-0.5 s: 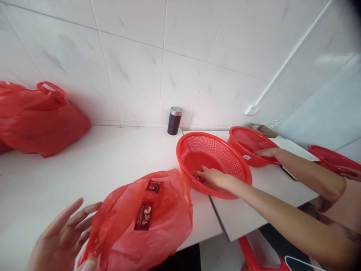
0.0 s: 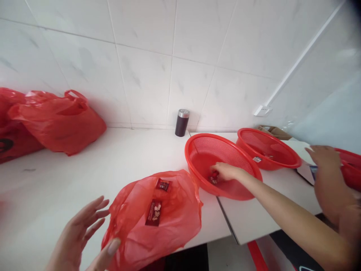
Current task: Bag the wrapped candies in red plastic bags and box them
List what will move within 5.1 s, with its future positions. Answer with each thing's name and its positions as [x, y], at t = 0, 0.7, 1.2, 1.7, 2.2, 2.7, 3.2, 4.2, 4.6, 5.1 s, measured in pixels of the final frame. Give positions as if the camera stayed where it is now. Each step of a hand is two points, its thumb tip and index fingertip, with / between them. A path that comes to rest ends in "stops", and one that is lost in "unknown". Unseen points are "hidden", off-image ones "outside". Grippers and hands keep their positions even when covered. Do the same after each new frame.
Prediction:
red plastic bag: hidden [139, 219] [126, 214] [129, 202] hidden hidden hidden hidden hidden [100, 218]
handful of red and white wrapped candies: [214, 176] [215, 167] [140, 201] hidden hidden hidden hidden hidden hidden hidden
right hand: [219, 179]/[216, 178] [213, 172]/[214, 169] [168, 196]/[158, 188] [211, 138]/[209, 142] [136, 156]/[139, 153] [118, 164]/[114, 161] [122, 141]/[123, 128] [131, 160]/[126, 155] [130, 174]/[123, 178] [166, 173]/[163, 179]

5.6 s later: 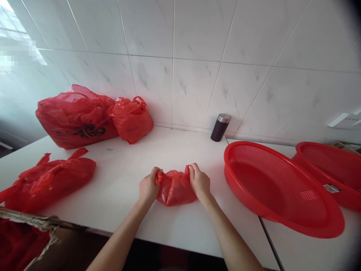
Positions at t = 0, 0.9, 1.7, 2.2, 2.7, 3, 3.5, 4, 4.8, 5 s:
red plastic bag: [175, 188] [176, 181] [164, 175] [92, 179] stops
red bag stuffed with spare bags: [133, 120] [133, 120] [133, 120] [133, 120] [133, 119] [160, 129] [181, 152] [176, 146] [178, 150] [173, 137]
left hand: [158, 176]/[161, 177] [157, 174]/[158, 176] [156, 169]/[160, 169] [105, 143]/[100, 137] [135, 129]/[132, 128] [152, 145]/[149, 137] [164, 161]/[168, 153] [162, 157]/[163, 151] [158, 143]/[157, 144] [156, 136]/[154, 135]
right hand: [190, 168]/[189, 171] [198, 165]/[196, 166] [199, 164]/[199, 165] [196, 166]/[196, 166] [195, 164]/[196, 165] [196, 160]/[201, 156] [189, 155]/[189, 150] [216, 152]/[224, 143] [197, 154]/[193, 147] [206, 146]/[204, 142]

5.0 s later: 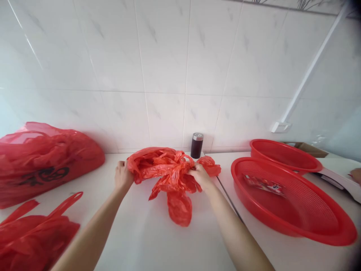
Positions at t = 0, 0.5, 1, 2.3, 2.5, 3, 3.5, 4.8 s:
red bag stuffed with spare bags: [152, 164] [129, 157] stops
red plastic bag: [178, 192] [179, 170] [179, 172] [186, 233] [187, 218] [170, 243] [173, 223] hidden
twisted red plastic bag: [182, 167] [186, 158] stops
handful of red and white candy packets: [265, 184] [265, 184] [265, 184] [265, 184] [265, 184] [265, 184] [265, 184] [257, 193]
left hand: [134, 166]/[132, 165] [132, 179]/[125, 166] [171, 207]/[172, 195] [164, 210]/[168, 203] [157, 208]/[160, 213] [160, 216]/[163, 221] [138, 222]/[134, 210] unknown
right hand: [185, 169]/[182, 165] [191, 164]/[194, 157] [189, 176]/[188, 171] [204, 222]/[205, 229] [211, 210]/[211, 213] [189, 231]/[178, 213] [207, 215]/[191, 210] [257, 198]/[251, 178]

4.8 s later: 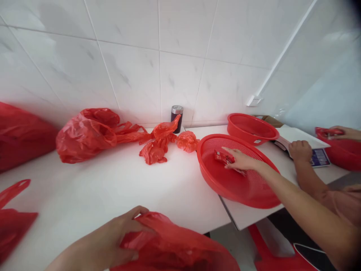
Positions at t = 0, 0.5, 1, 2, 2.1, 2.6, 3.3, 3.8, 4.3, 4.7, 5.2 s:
red plastic bag: hidden [176, 224] [167, 209] [161, 208] [161, 209] [136, 217] [123, 215] [106, 206] [137, 210] [127, 212] [137, 205]
handful of red and white candy packets: [227, 160] [226, 155] [225, 149] [168, 198] [168, 198] hidden hidden hidden hidden hidden hidden

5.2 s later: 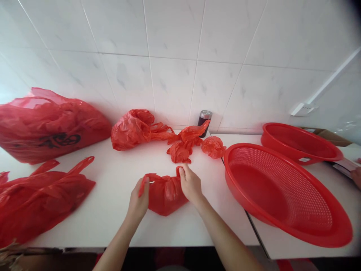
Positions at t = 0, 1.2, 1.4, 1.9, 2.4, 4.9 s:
red plastic bag: [165, 194] [160, 190] [162, 189] [152, 193] [92, 183] [92, 183]
red plastic colander basket: [301, 144] [301, 144] [301, 144] [301, 144] [301, 144] [266, 138]
left hand: [149, 179]/[155, 178] [134, 192]/[139, 190] [128, 181]/[131, 179] [147, 181]/[147, 179] [135, 183]/[136, 179] unknown
right hand: [182, 169]/[179, 171] [188, 169]/[185, 165] [187, 167]/[184, 166] [190, 166]/[190, 163] [181, 163]/[179, 159] [280, 140]/[275, 146]

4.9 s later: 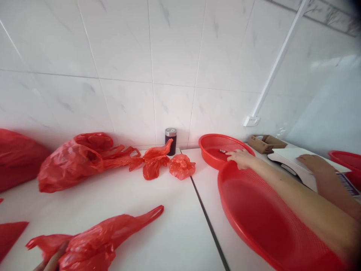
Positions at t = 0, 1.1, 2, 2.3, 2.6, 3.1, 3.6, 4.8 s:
crumpled red plastic bag: [182, 166] [182, 166] [182, 166] [158, 217] [120, 179] stops
red plastic bag: hidden [95, 253] outside outside outside [96, 254] [115, 265] outside
red plastic colander basket: [226, 151] [203, 156] [194, 179] stops
handful of small wrapped candies: [223, 151] [223, 151] [223, 151] [223, 151] [223, 151] [223, 151] [223, 151] [177, 178]
right hand: [236, 151]/[234, 157] [208, 167]/[203, 161] [199, 224]/[188, 213] [153, 265]/[150, 253] [122, 205]/[126, 191] [139, 227]/[139, 229] [136, 254]/[118, 268] [167, 184]/[169, 177]

